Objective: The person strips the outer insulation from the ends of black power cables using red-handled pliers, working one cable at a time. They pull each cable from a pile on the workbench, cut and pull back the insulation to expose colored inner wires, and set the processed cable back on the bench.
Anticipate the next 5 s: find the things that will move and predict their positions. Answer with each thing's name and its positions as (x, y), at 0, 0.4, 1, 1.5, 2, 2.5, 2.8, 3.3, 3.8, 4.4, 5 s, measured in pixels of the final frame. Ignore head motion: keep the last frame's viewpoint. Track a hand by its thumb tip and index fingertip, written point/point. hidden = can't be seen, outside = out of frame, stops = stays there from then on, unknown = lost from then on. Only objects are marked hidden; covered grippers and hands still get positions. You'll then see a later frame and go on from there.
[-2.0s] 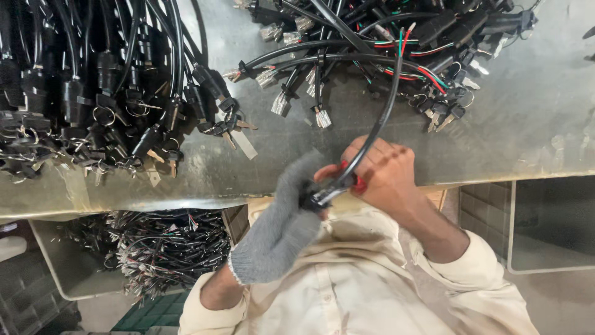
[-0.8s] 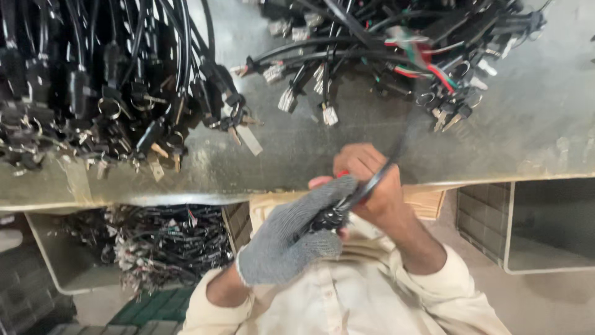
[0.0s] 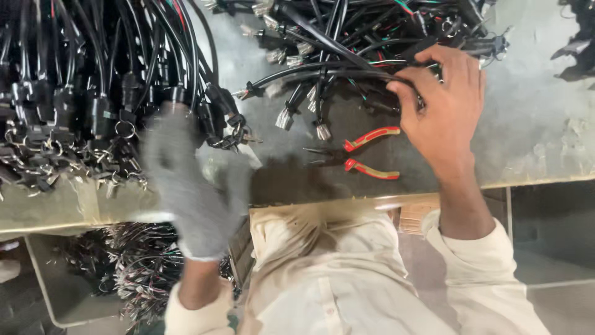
red and yellow handled pliers: (355, 155) (355, 155) (355, 155) (355, 155) (355, 155) (355, 155) (355, 155) (355, 155) (355, 155) (355, 155) (375, 160)
black cable with key switch: (374, 71) (420, 131) (304, 197) (423, 225) (322, 206) (283, 215) (262, 212) (267, 202) (273, 177) (297, 161) (335, 152)
left hand: (249, 156)/(188, 117) (377, 201)/(358, 148) (313, 171)/(328, 156) (395, 268)/(402, 260) (347, 210)/(341, 194) (322, 211)/(310, 189) (330, 211)/(320, 191) (329, 211)/(309, 167) (337, 224)/(342, 195) (327, 208)/(331, 187) (313, 211)/(321, 193)
right hand: (396, 86)/(411, 74) (388, 164)/(378, 168) (332, 229)/(334, 207) (490, 261)/(413, 253) (552, 135)/(486, 149) (348, 199)/(345, 174) (352, 203)/(334, 181) (341, 206)/(331, 184) (339, 217)/(346, 215) (336, 208)/(335, 181) (381, 167)/(371, 152)

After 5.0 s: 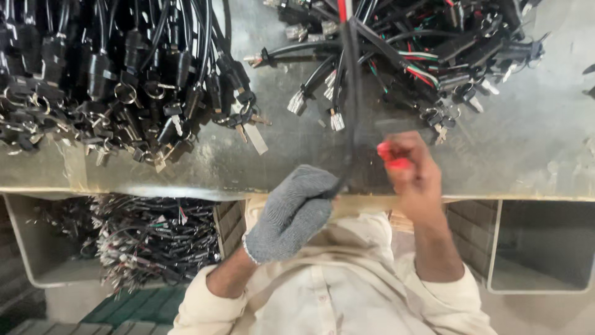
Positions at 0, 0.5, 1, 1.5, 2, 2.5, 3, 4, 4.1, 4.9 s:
red and yellow handled pliers: (392, 157) (355, 185) (351, 186) (352, 191) (351, 207) (354, 200) (362, 150) stops
black cable with key switch: (351, 144) (351, 158) (373, 162) (353, 143) (370, 154) (381, 177) (203, 95) hidden hidden hidden
black cable with key switch: (383, 47) (383, 47) (383, 47) (383, 47) (383, 47) (383, 47) (383, 47) (398, 193) (311, 265) (396, 243)
left hand: (319, 203)/(331, 185) (304, 205)/(308, 168) (323, 204)/(318, 157) (329, 212)/(311, 173) (320, 208)/(321, 177) (336, 242)/(338, 187) (213, 154)/(172, 116) (324, 184)/(340, 172) (334, 188)/(351, 178) (365, 234)/(378, 217)
right hand: (393, 165)/(384, 148) (358, 185)/(343, 160) (323, 180)/(355, 178) (343, 190)/(354, 178) (334, 211)/(349, 197) (324, 198)/(341, 189) (333, 163)/(366, 123) (394, 216)/(359, 224) (344, 284)/(322, 278) (410, 260)/(368, 239)

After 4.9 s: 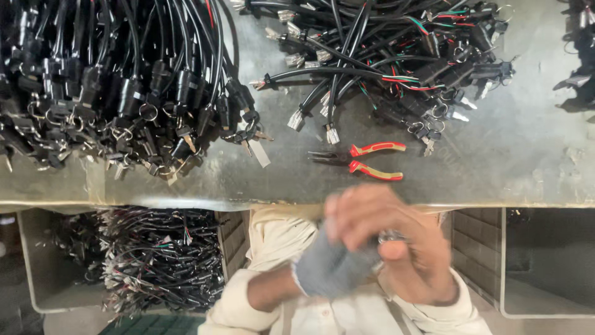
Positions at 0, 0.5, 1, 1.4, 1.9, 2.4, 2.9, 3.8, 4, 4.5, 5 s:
red and yellow handled pliers: (359, 159) (359, 159) (359, 159) (359, 159) (359, 159) (359, 159) (359, 159) (356, 160) (366, 164) (357, 205) (347, 203)
black cable with key switch: (383, 238) (344, 215) (260, 192) (274, 222) (273, 208) (293, 196) (301, 196) (297, 153) (317, 158) (353, 176) (333, 171)
left hand: (362, 242)/(374, 226) (325, 223)/(335, 218) (308, 204)/(306, 187) (317, 229)/(318, 211) (332, 227)/(302, 179) (327, 217)/(304, 173) (337, 227)/(345, 196) (307, 204)/(308, 174) (316, 215)/(320, 191) (316, 222)/(320, 187) (331, 232)/(311, 183)
right hand: (393, 248)/(360, 238) (505, 179)/(434, 185) (323, 223)/(333, 199) (348, 213)/(345, 189) (341, 217)/(335, 193) (339, 217)/(333, 194) (337, 226)/(333, 222) (333, 191)/(359, 149) (353, 182)/(372, 160) (340, 202)/(347, 182) (343, 205)/(343, 187)

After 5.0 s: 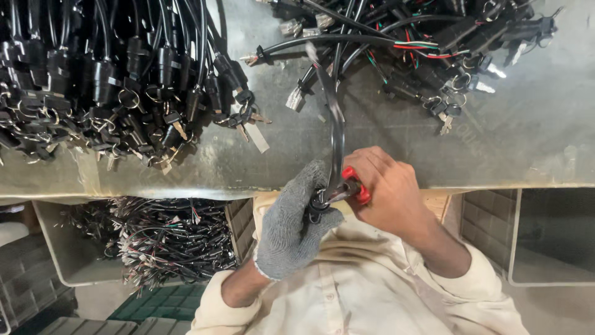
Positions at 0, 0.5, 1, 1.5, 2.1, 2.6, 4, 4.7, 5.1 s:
red and yellow handled pliers: (353, 187) (366, 195) (357, 196) (351, 189) (370, 136) stops
black cable with key switch: (337, 154) (354, 155) (359, 156) (366, 167) (211, 60) stops
black cable with key switch: (342, 38) (342, 38) (342, 38) (342, 38) outside (376, 140) (423, 251) (273, 198) (266, 194)
left hand: (337, 217)/(313, 168) (330, 207)/(322, 180) (330, 212)/(315, 167) (328, 218)/(318, 167) (306, 158)/(299, 125) (351, 228)/(358, 198) (388, 255)/(393, 242) (334, 201)/(316, 171) (337, 201)/(319, 162)
right hand: (349, 188)/(349, 170) (354, 187)/(369, 181) (338, 191)/(354, 184) (330, 190)/(352, 174) (447, 14)/(459, 13) (390, 156)/(361, 154) outside/(556, 271) (352, 185)/(345, 165) (359, 195)/(346, 170)

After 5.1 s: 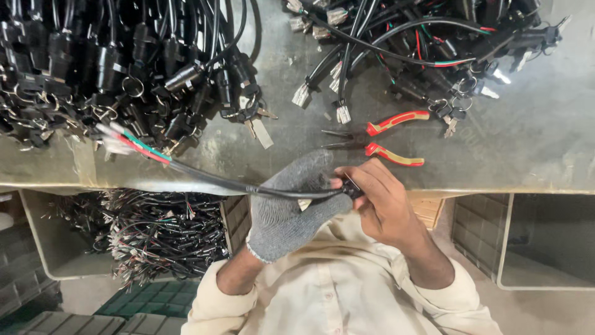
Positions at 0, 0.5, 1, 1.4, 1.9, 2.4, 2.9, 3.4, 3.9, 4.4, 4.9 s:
red and yellow handled pliers: (376, 140) (376, 140) (376, 140) (376, 140) (376, 140) (414, 172) (361, 184) (363, 190) (366, 195) (368, 200) (386, 136)
black cable with key switch: (270, 192) (275, 191) (294, 184) (279, 227) (281, 117) (377, 139) (385, 154) (358, 147) (370, 146) (395, 181) (133, 57)
left hand: (340, 201)/(324, 161) (343, 209)/(331, 174) (348, 223)/(360, 189) (341, 254)/(347, 236) (303, 174)/(318, 159) (342, 206)/(357, 184) (324, 203)/(329, 157) (343, 214)/(326, 166) (327, 200)/(329, 170) (339, 240)/(349, 187) (194, 122)/(147, 64)
right hand: (361, 196)/(350, 170) (352, 202)/(344, 177) (345, 214)/(337, 199) (343, 238)/(332, 217) (327, 204)/(352, 147) (366, 179)/(372, 167) (335, 174)/(359, 171) (344, 190)/(358, 174) (347, 198)/(361, 182) (340, 199)/(358, 186) (371, 122)/(407, 78)

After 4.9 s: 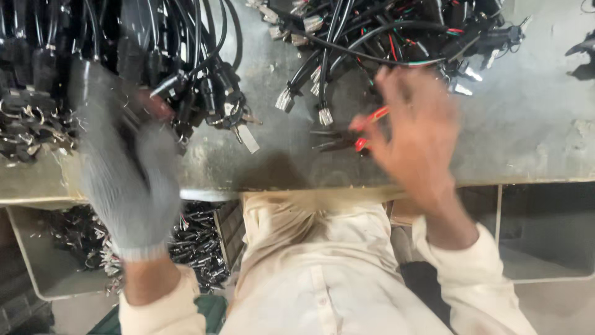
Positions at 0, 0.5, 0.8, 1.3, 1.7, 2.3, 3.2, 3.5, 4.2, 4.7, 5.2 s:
red and yellow handled pliers: (361, 135) (361, 135) (361, 135) (361, 135) (361, 135) (361, 135) (361, 135) (361, 135) (361, 135) (362, 137) (361, 181)
black cable with key switch: (383, 61) (465, 118) (406, 204) (314, 164) (406, 249) (344, 149) (270, 171) (287, 149) (286, 167) (314, 126) (356, 155)
left hand: (178, 129)/(129, 75) (374, 190)/(360, 137) (334, 178)/(343, 173) (307, 172)/(327, 168) (399, 260)/(402, 251) (315, 175)/(336, 181) (329, 201)/(322, 164) (340, 199)/(336, 183) (334, 202)/(338, 195) (309, 188)/(315, 171) (312, 206)/(322, 169)
right hand: (354, 124)/(384, 80) (438, 145)/(416, 136) (408, 229)/(382, 229) (327, 203)/(330, 196) (462, 240)/(408, 243) (473, 110)/(420, 106) (350, 198)/(338, 174) (347, 191)/(343, 198) (335, 210)/(325, 183) (348, 161)/(373, 121) (357, 187)/(350, 163)

